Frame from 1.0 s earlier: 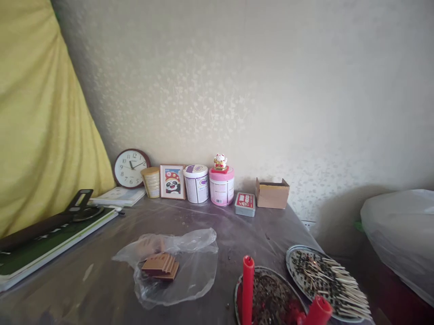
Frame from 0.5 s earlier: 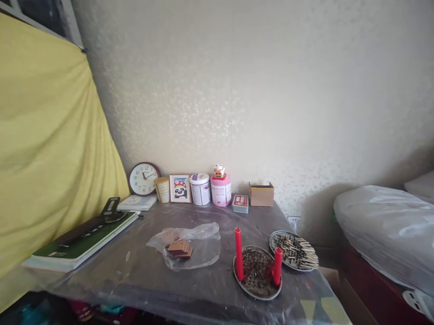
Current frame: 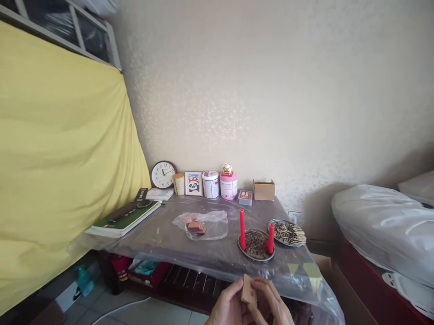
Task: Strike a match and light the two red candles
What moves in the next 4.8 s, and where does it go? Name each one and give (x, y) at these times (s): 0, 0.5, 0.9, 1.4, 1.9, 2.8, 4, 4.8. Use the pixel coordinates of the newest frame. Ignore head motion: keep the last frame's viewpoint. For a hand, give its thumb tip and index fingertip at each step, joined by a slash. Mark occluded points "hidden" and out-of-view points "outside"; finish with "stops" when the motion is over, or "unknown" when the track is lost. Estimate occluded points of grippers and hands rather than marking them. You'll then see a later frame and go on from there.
small brown matchbox: (249, 290) (249, 296) (251, 293) (252, 292) (252, 290) (254, 289) (254, 297) (257, 308)
left hand: (241, 278)/(255, 284) (243, 281)/(255, 286) (243, 280)/(255, 282) (244, 280)/(256, 280) (245, 281)/(255, 278) (246, 283)/(254, 274) (246, 285)/(259, 278) (252, 293)/(268, 303)
right hand: (251, 306)/(249, 286) (254, 309)/(250, 289) (256, 307)/(252, 289) (258, 307)/(252, 288) (258, 306)/(254, 287) (258, 301)/(257, 280) (271, 288)/(267, 284) (270, 291)/(268, 293)

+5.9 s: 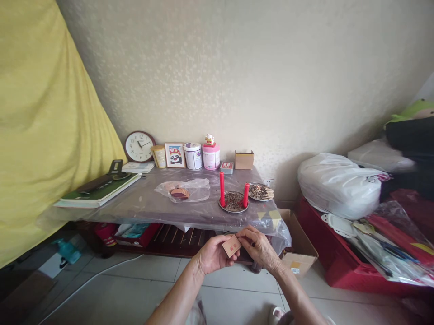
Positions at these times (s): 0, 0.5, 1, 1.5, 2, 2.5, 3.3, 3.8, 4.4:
small brown matchbox: (231, 246) (232, 248) (232, 248) (232, 245) (233, 245) (232, 244) (232, 241) (228, 233) (228, 232)
left hand: (230, 235)/(239, 242) (231, 238)/(239, 243) (230, 240)/(240, 238) (229, 237)/(239, 232) (229, 237)/(239, 232) (228, 236)/(238, 230) (227, 234)/(235, 227) (221, 228)/(226, 219) (222, 228)/(227, 219)
right hand: (241, 237)/(235, 239) (241, 239)/(238, 243) (243, 237)/(242, 242) (241, 231)/(242, 233) (243, 231)/(244, 234) (247, 227)/(247, 231) (251, 224)/(251, 227) (250, 225)/(247, 223) (235, 242)/(233, 227)

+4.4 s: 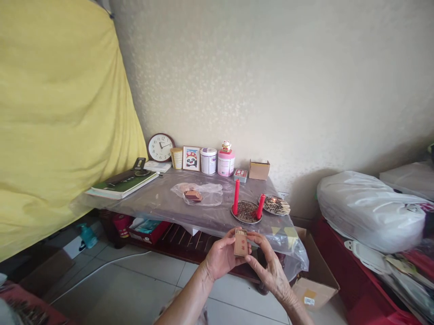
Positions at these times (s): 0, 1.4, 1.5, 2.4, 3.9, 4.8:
left hand: (235, 238)/(240, 229) (236, 239)/(242, 232) (236, 239)/(242, 231) (237, 240)/(243, 232) (236, 240)/(243, 233) (236, 241)/(243, 237)

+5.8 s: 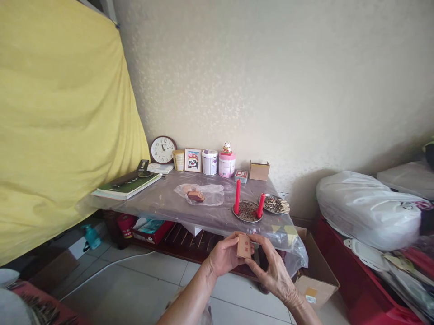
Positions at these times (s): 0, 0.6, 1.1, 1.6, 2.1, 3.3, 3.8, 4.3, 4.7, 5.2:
small brown matchbox: (244, 246) (244, 247) (244, 248) (244, 247) (244, 247) (251, 241) (253, 237) (251, 241) stops
left hand: (239, 238)/(245, 236) (239, 238)/(244, 235) (239, 238)/(244, 236) (239, 239)/(245, 236) (239, 239)/(245, 236) (239, 236)/(244, 232) (241, 237)/(242, 233) (245, 242)/(248, 233) (248, 247)/(250, 234) (249, 247)/(250, 234)
right hand: (249, 258)/(249, 238) (249, 258)/(249, 239) (249, 259)/(249, 239) (249, 259)/(249, 239) (249, 259)/(249, 239) (256, 249)/(258, 233) (258, 244)/(260, 233) (254, 248)/(257, 235) stops

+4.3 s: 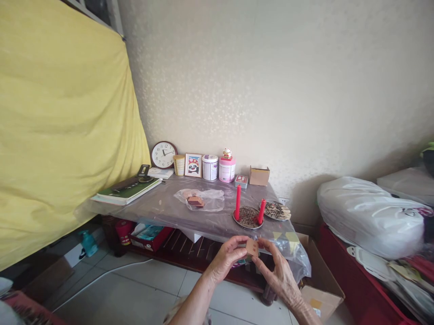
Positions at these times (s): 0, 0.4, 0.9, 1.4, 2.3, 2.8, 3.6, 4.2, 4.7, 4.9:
wooden matchstick: hidden hidden hidden hidden (263, 239) (257, 242) stops
left hand: (246, 250)/(249, 240) (249, 255)/(251, 241) (250, 254)/(250, 241) (252, 259)/(252, 242) (245, 247)/(249, 240) stops
right hand: (256, 256)/(258, 242) (255, 257)/(256, 243) (256, 255)/(257, 241) (256, 256)/(257, 240) (271, 242)/(268, 238) (265, 248)/(261, 244) (263, 251)/(259, 247) stops

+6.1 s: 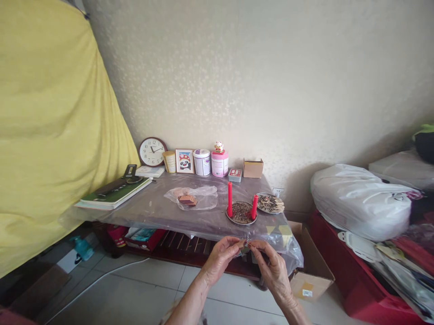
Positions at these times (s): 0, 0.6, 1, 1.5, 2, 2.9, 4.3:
wooden matchstick: (248, 244) (248, 242) (250, 242) (253, 235) (274, 233) (268, 233) (271, 213)
right hand: (254, 249)/(251, 246) (257, 244)/(253, 243) (260, 250)/(254, 245) (263, 248)/(258, 246) (279, 238)/(277, 235) (274, 240)/(271, 237) (281, 219)/(280, 220)

